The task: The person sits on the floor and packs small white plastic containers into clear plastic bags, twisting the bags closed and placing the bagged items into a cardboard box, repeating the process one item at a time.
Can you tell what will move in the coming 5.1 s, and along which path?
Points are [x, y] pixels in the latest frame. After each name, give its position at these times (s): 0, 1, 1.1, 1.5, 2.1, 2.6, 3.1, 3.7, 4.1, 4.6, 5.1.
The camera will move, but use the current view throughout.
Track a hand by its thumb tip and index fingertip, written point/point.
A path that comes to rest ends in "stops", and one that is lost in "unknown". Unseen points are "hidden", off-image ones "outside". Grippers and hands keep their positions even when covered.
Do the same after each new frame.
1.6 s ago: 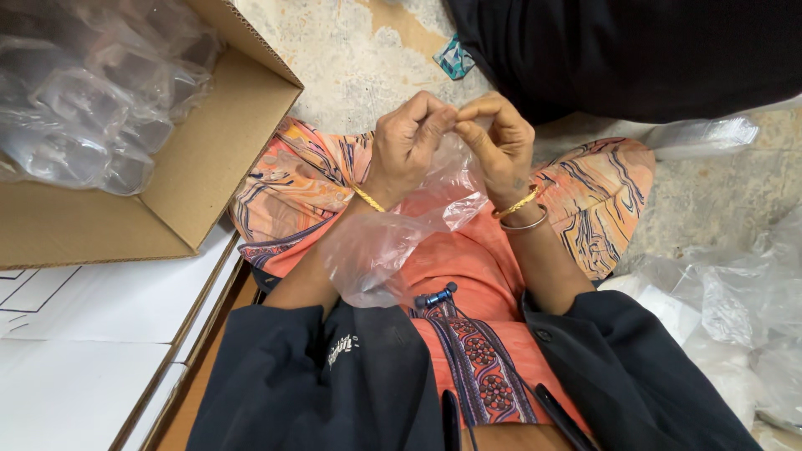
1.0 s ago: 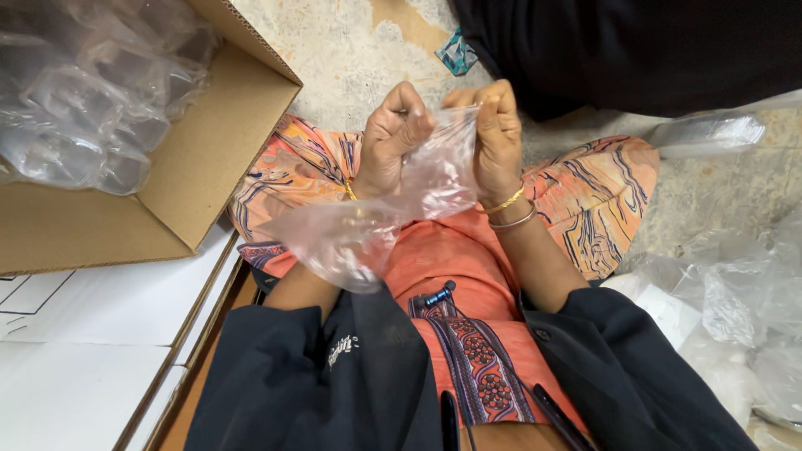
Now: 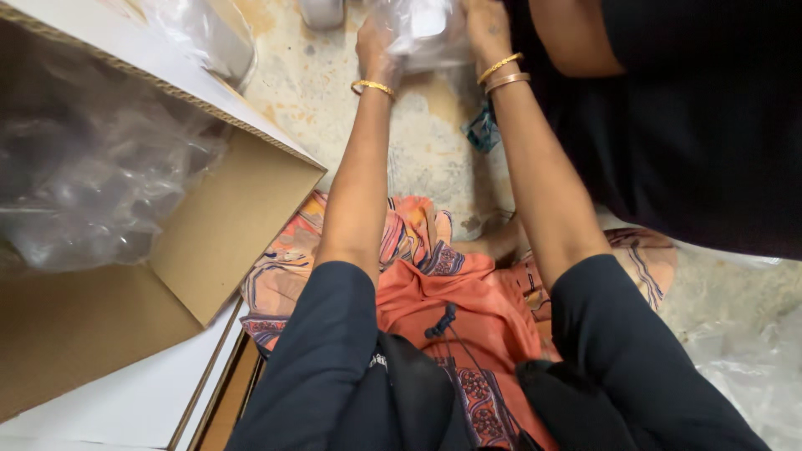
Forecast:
clear plastic bag: [426, 31] [431, 151] [431, 151] [431, 151] [431, 151] [431, 151] [486, 101] [465, 120] [366, 157] [83, 95] [58, 70]
stack of small plastic containers: [427, 28] [441, 161] [441, 161] [441, 161] [441, 161] hidden hidden [457, 143] [367, 181] [66, 95] hidden
stack of small plastic containers: [207, 35] [207, 35] [207, 35] outside [356, 75] [453, 136] [461, 129] [477, 114] [352, 138] [39, 91] hidden
left hand: [392, 5]/[393, 10] outside unknown
right hand: outside [499, 214]/[505, 199] [493, 213]/[500, 197] [487, 212]/[493, 198] [487, 205]/[492, 194] [488, 196]/[493, 184] [456, 173]/[514, 111] [440, 145]/[490, 85] [409, 228]/[420, 165] [445, 227]/[443, 202] [454, 230]/[452, 209]

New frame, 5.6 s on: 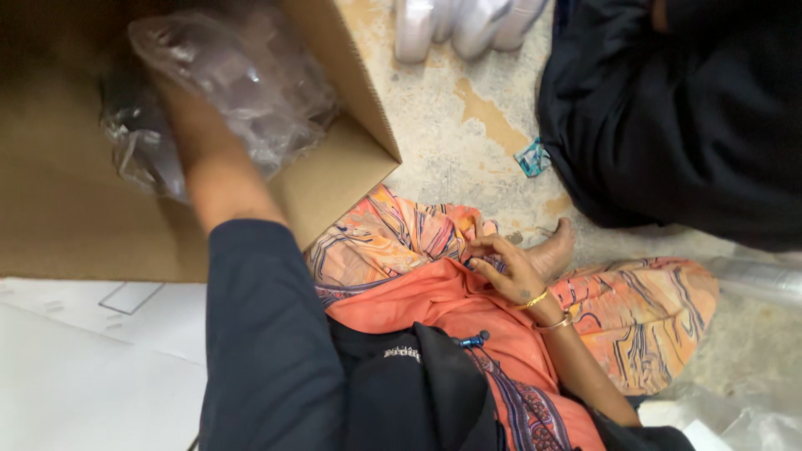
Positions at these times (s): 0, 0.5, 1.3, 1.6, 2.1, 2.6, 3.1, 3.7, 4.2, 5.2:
right hand: [476, 263]/[474, 243] [511, 266]/[518, 251] [570, 312]/[611, 294] [599, 339]/[643, 333] outside outside [593, 413]/[588, 433] outside outside outside

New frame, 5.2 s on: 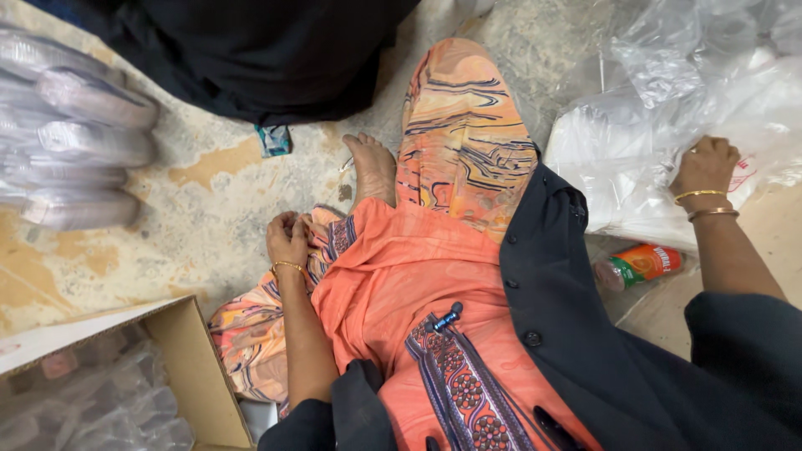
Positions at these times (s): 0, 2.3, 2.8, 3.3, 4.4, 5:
bunch of clear plastic bags: hidden hidden [527, 122] [419, 160] [367, 154] [274, 216]
left hand: [299, 217]/[291, 210] [297, 215]/[289, 208] [370, 213]/[405, 174] [366, 151]/[364, 142] [353, 158]/[338, 154] [230, 200]/[265, 205]

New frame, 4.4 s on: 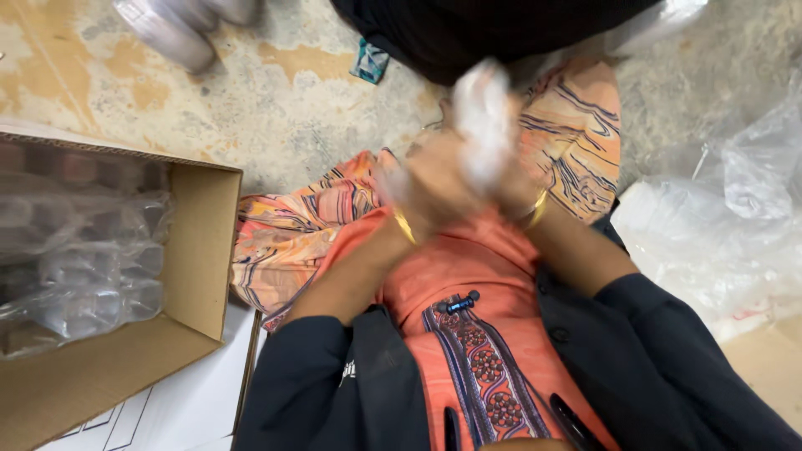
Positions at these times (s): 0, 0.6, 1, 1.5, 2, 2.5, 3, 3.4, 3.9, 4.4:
bunch of clear plastic bags: [482, 125] [363, 137] [360, 151] [321, 169] [338, 151] [402, 157] [429, 114] [479, 142] [461, 146] [446, 140]
stack of small plastic containers: [169, 34] [169, 34] [169, 34] [169, 34] [169, 34] [169, 34] [157, 66] [132, 72] [148, 95] [148, 95]
stack of small plastic containers: hidden hidden hidden hidden hidden hidden hidden [193, 56] [198, 44] [346, 127]
left hand: [473, 121]/[462, 110] [319, 101]/[345, 124] [318, 145]/[332, 159] [399, 128]/[390, 121] [417, 134]/[385, 124] [411, 159]/[402, 152] [182, 51]/[120, 81] [171, 75]/[107, 87] [191, 38]/[167, 30] [352, 129]/[354, 101]
right hand: [439, 137]/[445, 121] [427, 169]/[425, 143] [610, 285]/[595, 100] [411, 159]/[396, 65] [421, 159]/[402, 88] [448, 139]/[386, 107] [467, 90]/[477, 70] [498, 111]/[506, 98] [482, 118]/[487, 114] [455, 94]/[460, 101]

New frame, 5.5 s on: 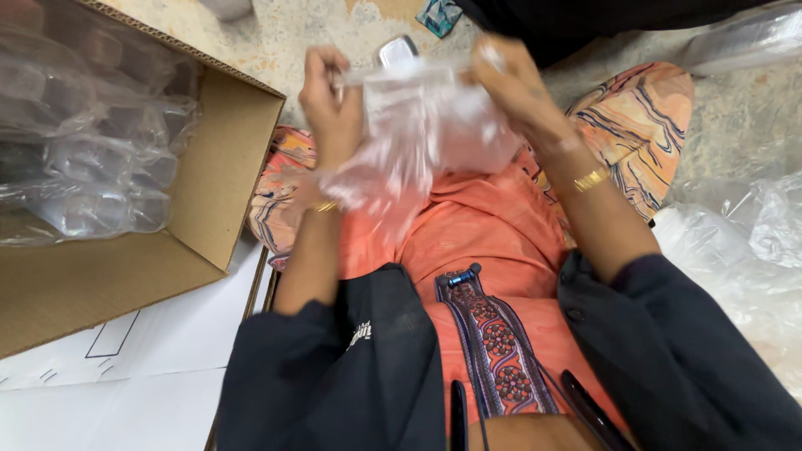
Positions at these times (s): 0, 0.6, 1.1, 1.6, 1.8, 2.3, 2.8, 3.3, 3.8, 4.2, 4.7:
bunch of clear plastic bags: [479, 125] [491, 117] [516, 123] [509, 101] [520, 117] [488, 118] [493, 109] [478, 115] [470, 119] [467, 134] [464, 135]
clear plastic bag: [382, 150] [408, 39] [428, 10] stops
stack of small plastic containers: hidden hidden outside outside [376, 66] [383, 80] stops
clear plastic bag: hidden hidden hidden hidden hidden hidden hidden hidden [444, 141] [371, 140] [362, 73]
left hand: [355, 87]/[343, 74] [342, 40]/[342, 41] outside outside [383, 80]/[368, 24] [479, 106]/[472, 77] [495, 110]/[476, 72] [495, 130]/[466, 84] [428, 103]/[431, 104] [349, 73]/[334, 59] [354, 61]/[350, 52]
right hand: [467, 71]/[474, 77] [495, 72]/[507, 31] [535, 61]/[540, 49] [532, 69]/[545, 57] [508, 69]/[522, 59] [506, 56]/[510, 58] [521, 54]/[516, 67] [508, 49]/[492, 78] [507, 56]/[483, 73] [444, 90]/[451, 91] [423, 81]/[436, 56]

